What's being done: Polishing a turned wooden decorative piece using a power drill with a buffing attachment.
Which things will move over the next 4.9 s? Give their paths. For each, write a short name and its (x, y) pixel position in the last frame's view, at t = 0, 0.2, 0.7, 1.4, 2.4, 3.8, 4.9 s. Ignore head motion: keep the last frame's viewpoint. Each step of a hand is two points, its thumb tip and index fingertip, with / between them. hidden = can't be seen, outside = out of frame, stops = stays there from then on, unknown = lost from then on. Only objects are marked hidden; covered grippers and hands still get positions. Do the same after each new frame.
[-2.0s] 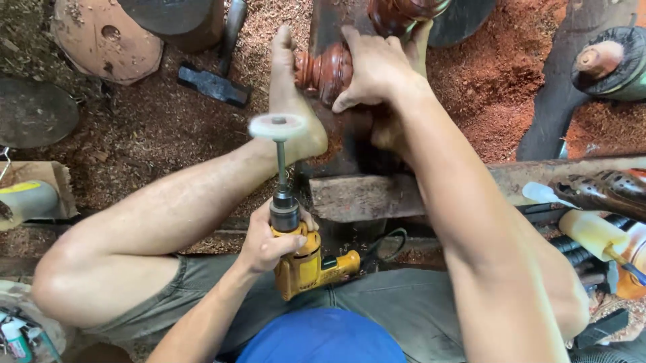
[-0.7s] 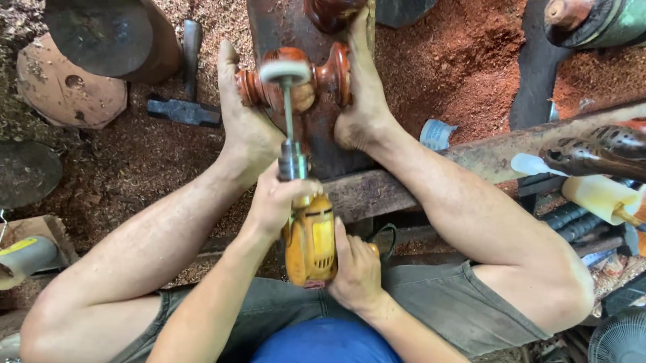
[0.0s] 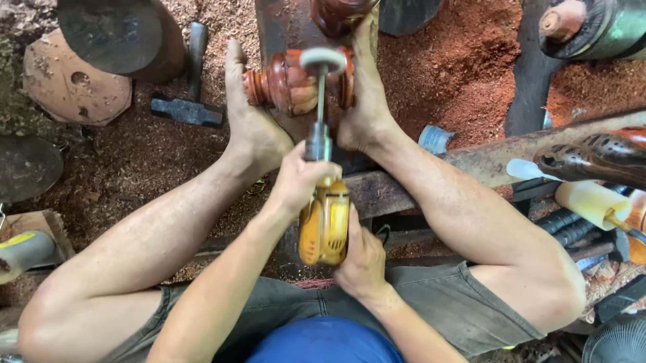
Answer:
yellow power drill with buffing wheel: (324, 197) (327, 210) (325, 202) (320, 202) (311, 196) (326, 181) (319, 192)
left hand: (336, 167)/(323, 155) (340, 187)/(327, 174) (338, 175)/(329, 161) (331, 178)/(322, 163) (315, 165)/(310, 155) (334, 149)/(321, 139) (330, 162)/(321, 151)
right hand: (339, 248)/(356, 205) (338, 262)/(356, 219) (330, 255)/(353, 212) (326, 255)/(348, 212) (329, 250)/(342, 201) (339, 243)/(354, 187) (329, 251)/(349, 200)

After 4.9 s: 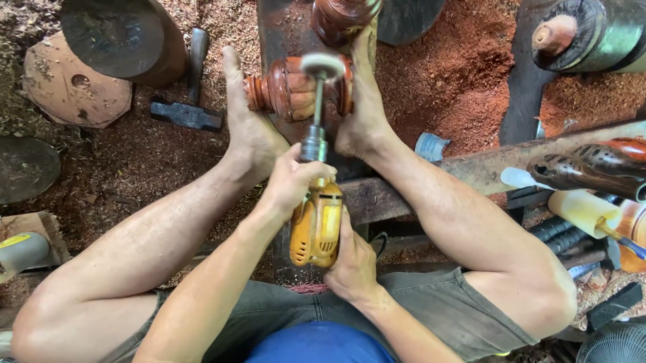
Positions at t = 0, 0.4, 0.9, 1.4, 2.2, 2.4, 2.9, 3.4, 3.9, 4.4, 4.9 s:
yellow power drill with buffing wheel: (318, 199) (304, 193) (312, 218) (321, 214) (246, 269) (244, 265) (257, 255) (314, 217) (324, 201) (322, 197) (317, 210)
glossy turned wooden piece with fluted bulb: (298, 89) (298, 89) (298, 89) (298, 89) (294, 94) (292, 100) (295, 83) stops
left hand: (328, 169)/(320, 158) (309, 163)/(303, 156) (318, 191)/(311, 181) (333, 190)/(324, 177) (240, 259)/(240, 230) (243, 250)/(243, 224) (257, 235)/(256, 212) (320, 187)/(314, 174) (331, 173)/(325, 164) (329, 169)/(321, 159) (325, 180)/(316, 168)
right hand: (327, 257)/(347, 207) (322, 246)/(335, 198) (327, 270)/(344, 223) (324, 267)/(347, 222) (301, 129)/(292, 49) (300, 128)/(286, 69) (301, 157)/(326, 113) (329, 266)/(347, 223) (336, 258)/(355, 210) (331, 255)/(351, 208) (330, 259)/(349, 214)

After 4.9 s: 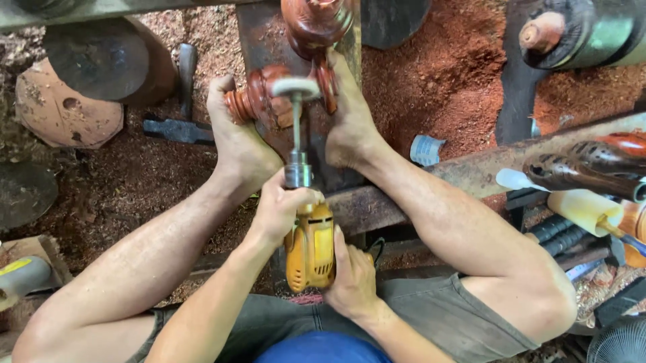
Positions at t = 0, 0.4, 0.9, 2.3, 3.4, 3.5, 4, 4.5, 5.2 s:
yellow power drill with buffing wheel: (310, 222) (306, 216) (294, 208) (308, 219) (307, 199) (310, 200) (301, 226) (299, 205) (284, 218)
left hand: (315, 193)/(306, 181) (310, 188)/(305, 178) (295, 180)/(287, 172) (312, 188)/(305, 174) (309, 167)/(303, 157) (312, 170)/(309, 159) (305, 198)/(300, 184) (306, 171)/(301, 161) (288, 186)/(282, 177)
right hand: (326, 269)/(342, 225) (323, 267)/(337, 221) (324, 261)/(326, 213) (330, 266)/(337, 224) (321, 255)/(336, 205) (314, 256)/(340, 208) (314, 269)/(332, 227) (309, 261)/(327, 211) (305, 268)/(321, 212)

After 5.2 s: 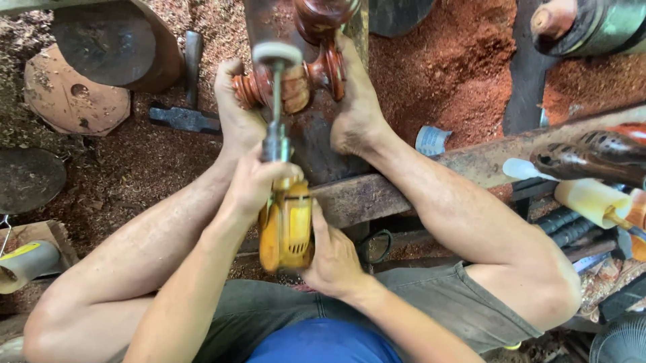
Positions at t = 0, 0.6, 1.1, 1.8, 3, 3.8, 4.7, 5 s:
yellow power drill with buffing wheel: (286, 201) (238, 261) (277, 242) (300, 206) (308, 204) stops
glossy turned wooden piece with fluted bulb: (288, 82) (280, 94) (291, 87) stops
left hand: (290, 168)/(284, 160) (237, 246)/(240, 218) (277, 214)/(274, 198) (302, 181)/(295, 168) (313, 178)/(306, 168) (314, 176)/(308, 166) (315, 174)/(307, 160) (317, 170)/(308, 157)
right hand: (306, 252)/(322, 195) (294, 117)/(273, 60) (294, 301)/(304, 221) (323, 255)/(330, 208) (319, 253)/(338, 206) (317, 247)/(334, 205) (309, 254)/(335, 207) (313, 250)/(337, 205)

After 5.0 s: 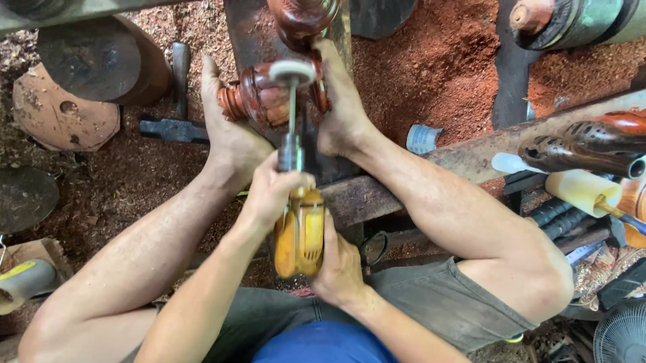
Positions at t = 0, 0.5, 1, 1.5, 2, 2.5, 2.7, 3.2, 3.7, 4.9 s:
yellow power drill with buffing wheel: (300, 207) (285, 204) (288, 217) (296, 199) (301, 199) (301, 193) (300, 206) (295, 198) (286, 200) (251, 258)
left hand: (308, 177)/(298, 164) (287, 179)/(280, 168) (287, 184)/(281, 174) (298, 169)/(291, 160) (310, 169)/(302, 157) (311, 165)/(303, 155) (310, 178)/(304, 162) (302, 171)/(294, 161) (289, 169)/(282, 156) (248, 237)/(246, 215)
right hand: (308, 256)/(329, 211) (308, 253)/(315, 203) (329, 54)/(311, 39) (328, 48)/(300, 43) (331, 49)/(307, 51) (332, 41)/(287, 58) (336, 49)/(300, 49) (337, 52)/(300, 42) (331, 49)/(305, 40) (273, 133)/(266, 86)

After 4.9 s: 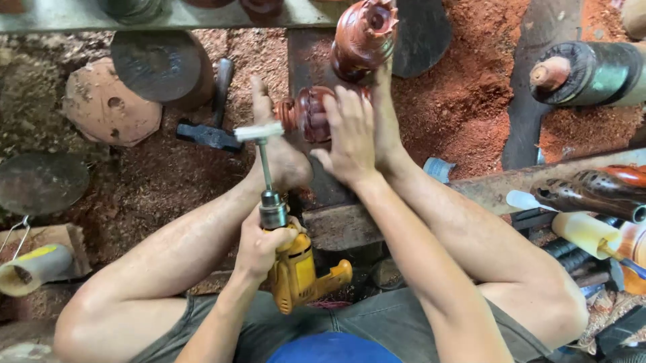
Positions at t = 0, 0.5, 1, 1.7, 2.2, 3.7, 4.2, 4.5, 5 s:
yellow power drill with buffing wheel: (291, 252) (333, 226) (344, 216) (330, 214) (337, 210) (326, 211) (328, 216) (322, 208) (342, 202)
left hand: (291, 231)/(289, 212) (338, 193)/(329, 187) (354, 189)/(344, 181) (332, 187)/(328, 177) (343, 178)/(334, 172) (329, 183)/(327, 176) (332, 183)/(327, 177) (327, 174)/(321, 168) (352, 171)/(343, 164)
right hand: (322, 142)/(332, 100) (380, 68)/(359, 71) (380, 73)/(351, 84) (386, 76)/(362, 72) (390, 73)/(356, 74) (386, 77)/(363, 72) (390, 77)/(363, 66) (383, 79)/(361, 71) (386, 75)/(361, 80)

